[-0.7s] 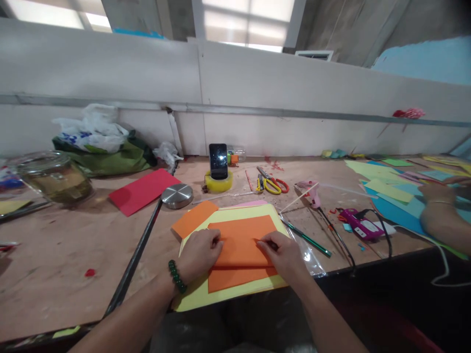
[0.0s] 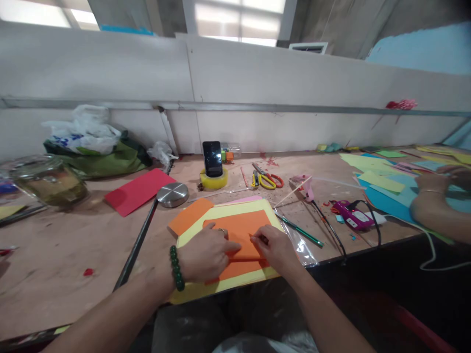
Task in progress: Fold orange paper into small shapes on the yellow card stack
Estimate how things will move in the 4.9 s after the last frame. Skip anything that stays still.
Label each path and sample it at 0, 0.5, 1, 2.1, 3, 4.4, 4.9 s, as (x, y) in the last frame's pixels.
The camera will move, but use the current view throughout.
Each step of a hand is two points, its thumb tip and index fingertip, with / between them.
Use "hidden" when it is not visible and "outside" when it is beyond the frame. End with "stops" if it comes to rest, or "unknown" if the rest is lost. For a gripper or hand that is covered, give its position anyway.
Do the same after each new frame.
orange paper square: (237, 246) (238, 247) (237, 247) (239, 251) (238, 249) (239, 249) (238, 262)
right hand: (254, 237)/(256, 243) (256, 237)/(254, 233) unknown

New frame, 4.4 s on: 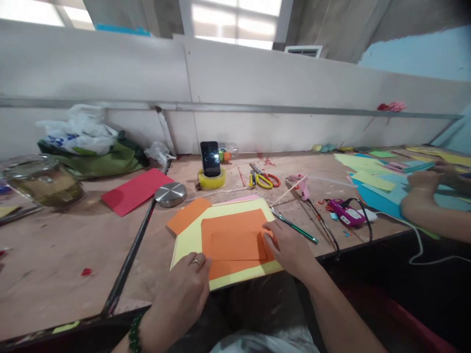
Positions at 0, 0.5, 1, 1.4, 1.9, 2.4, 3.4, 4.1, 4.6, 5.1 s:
orange paper square: (237, 246) (236, 258) (231, 260) (237, 267) (242, 267) (233, 248) (226, 245) (226, 248) (226, 247) (231, 257)
left hand: (201, 274)/(212, 270) (206, 260)/(202, 228) (216, 276)/(233, 269) (203, 282)/(229, 267) (207, 283)/(226, 273) (208, 262)/(213, 269) (209, 250)/(203, 256) (208, 252)/(205, 257) (209, 251)/(205, 257) (213, 253)/(209, 257)
right hand: (267, 237)/(262, 236) (262, 236)/(263, 243) (260, 248)/(245, 246) (251, 264)/(244, 265) (265, 257)/(250, 252) (257, 252)/(251, 254) (239, 242)/(245, 228) (240, 245)/(242, 231) (241, 243)/(243, 227) (249, 252)/(249, 226)

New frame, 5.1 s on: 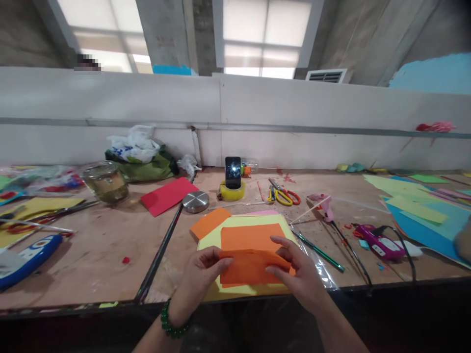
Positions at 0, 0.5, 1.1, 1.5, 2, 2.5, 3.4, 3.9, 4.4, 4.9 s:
orange paper square: (250, 267) (253, 272) (251, 272) (255, 275) (255, 277) (252, 277) (256, 258) (256, 262) (257, 265) (255, 266)
left hand: (234, 259)/(229, 263) (232, 260)/(222, 271) (230, 261)/(225, 269) (232, 263)/(223, 269) (231, 263)/(219, 275) (231, 261)/(218, 275) (235, 244)/(219, 255) (232, 248)/(219, 258) (232, 252)/(218, 261) (230, 257)/(219, 259)
right hand: (268, 265)/(268, 239) (277, 260)/(282, 235) (277, 257)/(283, 240) (279, 259)/(284, 242) (278, 258)/(283, 242) (279, 258)/(282, 242) (282, 242)/(285, 228) (283, 246)/(286, 233) (285, 250)/(288, 235) (283, 251)/(287, 237)

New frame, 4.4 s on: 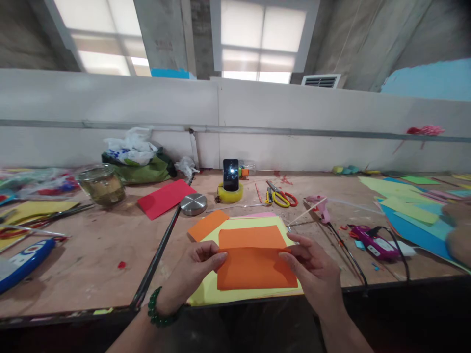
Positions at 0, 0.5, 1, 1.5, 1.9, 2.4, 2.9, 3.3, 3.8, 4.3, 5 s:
orange paper square: (255, 268) (254, 269) (253, 269) (251, 249) (251, 251) (248, 256) stops
left hand: (231, 255)/(217, 264) (228, 260)/(218, 263) (229, 260)/(216, 267) (231, 241)/(221, 247) (232, 240)/(222, 248) (226, 247)/(223, 250) (229, 256)/(243, 260) (224, 261)/(247, 274) (224, 267)/(244, 278) (222, 271)/(234, 281) (210, 284)/(226, 283)
right hand: (283, 252)/(286, 237) (282, 254)/(285, 239) (281, 253)/(284, 239) (268, 236)/(272, 228) (274, 239)/(276, 230) (266, 243)/(265, 236) (266, 248)/(261, 240) (263, 266)/(248, 272) (258, 282)/(260, 287) (281, 276)/(269, 283) (258, 277)/(256, 283)

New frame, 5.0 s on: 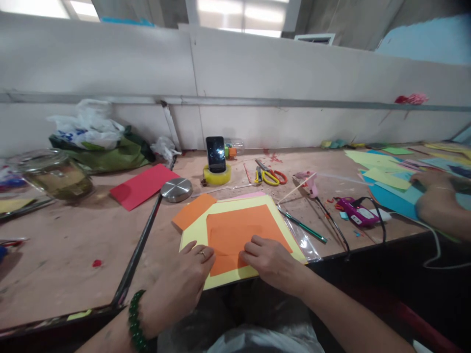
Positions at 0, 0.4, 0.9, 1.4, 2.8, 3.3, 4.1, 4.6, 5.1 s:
orange paper square: (237, 240) (238, 241) (237, 241) (234, 242) (238, 248) (234, 237) (232, 241) (234, 248) (235, 254)
left hand: (199, 272)/(215, 268) (201, 268)/(217, 261) (198, 273)/(216, 264) (218, 252)/(220, 226) (215, 262)/(223, 264) (211, 245)/(211, 258) (210, 248)/(213, 258) (227, 259)/(222, 236) (221, 255)/(223, 248)
right hand: (248, 258)/(247, 263) (268, 253)/(265, 263) (279, 254)/(270, 262) (246, 250)/(246, 223) (261, 246)/(253, 250) (255, 237)/(253, 227) (239, 240)/(247, 227) (240, 246)/(250, 238) (242, 246)/(243, 236)

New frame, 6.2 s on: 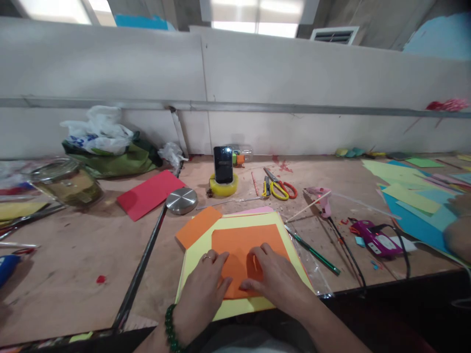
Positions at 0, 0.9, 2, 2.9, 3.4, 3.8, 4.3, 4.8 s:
orange paper square: (236, 277) (239, 277) (242, 293) (241, 293) (250, 253) (247, 251) stops
left hand: (225, 276)/(229, 256) (230, 285)/(232, 261) (240, 272)/(234, 277) (238, 263)/(233, 280) (245, 263)/(247, 263) (249, 281)/(248, 267) (250, 302)/(245, 276) (244, 282)/(243, 278)
right hand: (245, 283)/(250, 262) (247, 285)/(246, 266) (247, 270)/(263, 282) (247, 266)/(254, 279) (251, 235)/(253, 242) stops

